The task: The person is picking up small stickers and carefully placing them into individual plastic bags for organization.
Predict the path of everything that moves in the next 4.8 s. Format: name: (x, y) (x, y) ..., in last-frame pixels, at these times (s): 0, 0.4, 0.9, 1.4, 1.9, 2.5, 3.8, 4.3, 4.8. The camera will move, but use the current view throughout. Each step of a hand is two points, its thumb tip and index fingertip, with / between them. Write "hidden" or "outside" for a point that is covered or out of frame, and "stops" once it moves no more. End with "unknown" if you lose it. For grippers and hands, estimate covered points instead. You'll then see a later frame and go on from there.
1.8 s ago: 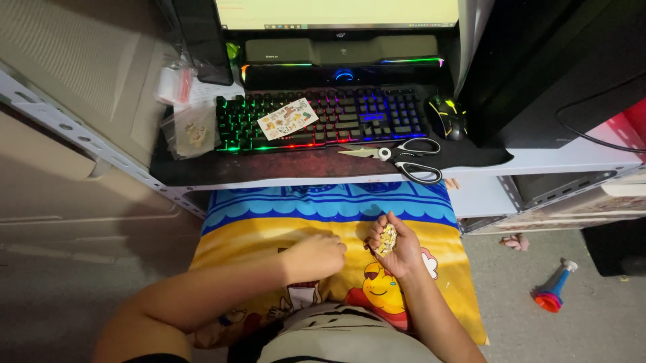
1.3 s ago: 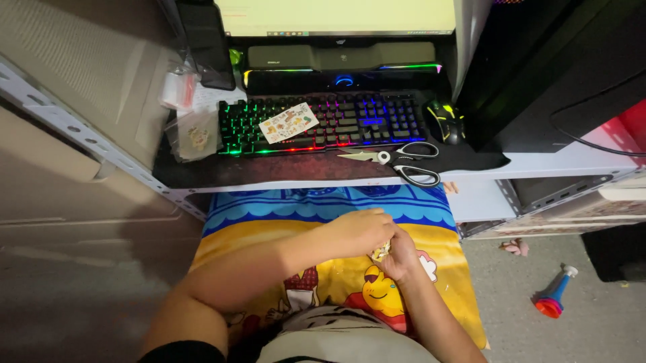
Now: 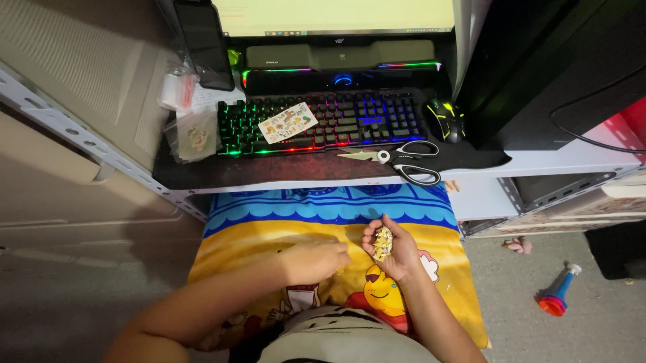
left hand: (342, 270)/(338, 270) (346, 278)/(348, 276) (340, 268)/(345, 267) (354, 248)/(350, 249) (362, 259)/(358, 259) (341, 274)/(336, 271) (447, 289)/(448, 299) (432, 283)/(457, 296) (333, 225)/(342, 220)

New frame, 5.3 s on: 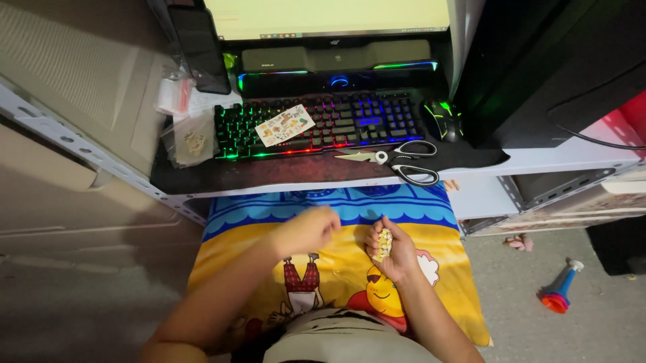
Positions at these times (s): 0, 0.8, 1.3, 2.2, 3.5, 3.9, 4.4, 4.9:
left hand: (329, 238)/(333, 236) (334, 273)/(335, 268) (328, 263)/(334, 263) (332, 266)/(339, 260) (329, 263)/(326, 263) (326, 266)/(335, 258) (372, 243)/(385, 234) (375, 269)/(382, 249)

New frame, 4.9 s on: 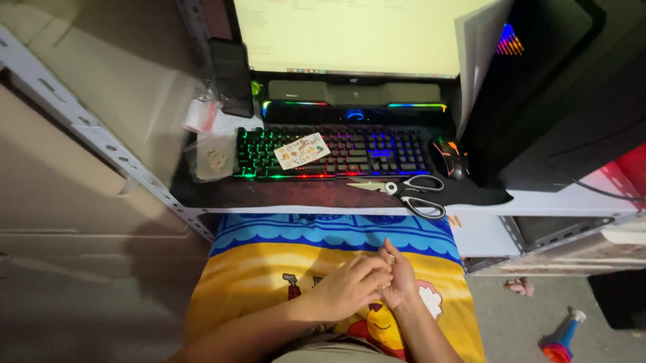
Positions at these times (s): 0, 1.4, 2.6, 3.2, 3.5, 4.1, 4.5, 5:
left hand: (380, 297)/(389, 277) (371, 281)/(371, 282) (209, 93)/(206, 95) (357, 276)/(358, 258) (360, 266)/(358, 267) (351, 282)/(350, 263) (362, 293)/(368, 268) (361, 283)/(364, 278)
right hand: (387, 240)/(389, 261) (372, 247)/(364, 258) unknown

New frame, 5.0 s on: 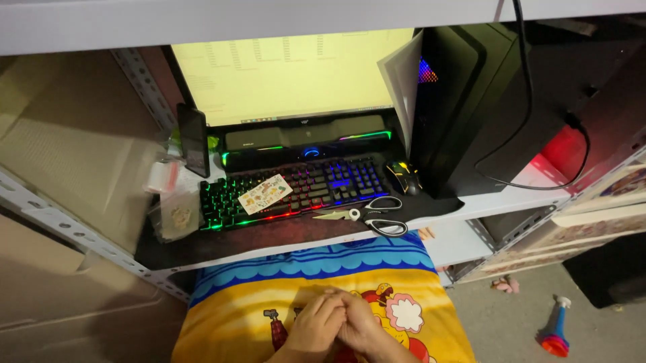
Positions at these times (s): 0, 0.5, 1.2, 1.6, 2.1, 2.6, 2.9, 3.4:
left hand: (342, 316)/(345, 310) (338, 303)/(332, 307) (343, 312)/(342, 287) (335, 315)/(340, 305) (340, 299)/(337, 298) (337, 302)/(336, 314) (328, 306)/(325, 300) (309, 287)/(305, 272)
right hand: (333, 296)/(324, 292) (342, 278)/(335, 294) (340, 267)/(339, 287) (331, 280)/(330, 298) (335, 274)/(327, 289) (332, 278)/(327, 305) (331, 282)/(332, 310) (347, 272)/(354, 301)

